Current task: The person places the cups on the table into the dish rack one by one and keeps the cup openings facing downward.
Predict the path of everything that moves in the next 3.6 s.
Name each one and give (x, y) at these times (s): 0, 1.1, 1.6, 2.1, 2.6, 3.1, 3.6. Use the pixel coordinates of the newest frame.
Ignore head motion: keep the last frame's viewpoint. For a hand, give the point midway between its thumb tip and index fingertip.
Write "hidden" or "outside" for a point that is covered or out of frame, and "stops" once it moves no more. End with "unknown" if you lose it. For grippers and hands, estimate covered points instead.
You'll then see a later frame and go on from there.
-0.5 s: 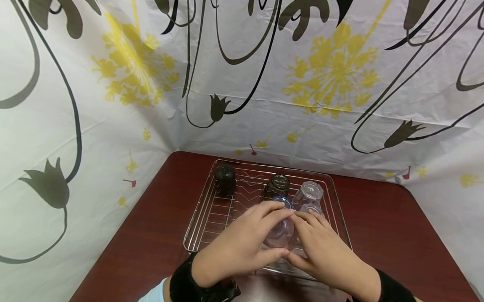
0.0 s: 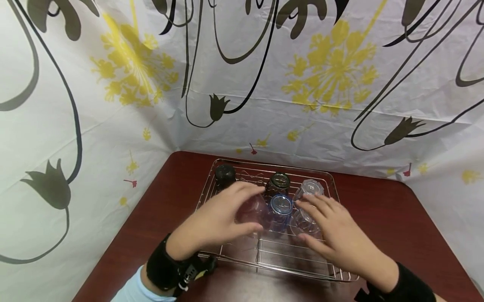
clear purple-tinted plastic cup: (252, 212) (221, 187) (223, 190) stops
left hand: (266, 210) (231, 187) (232, 191) stops
right hand: (301, 219) (341, 207) (344, 208) stops

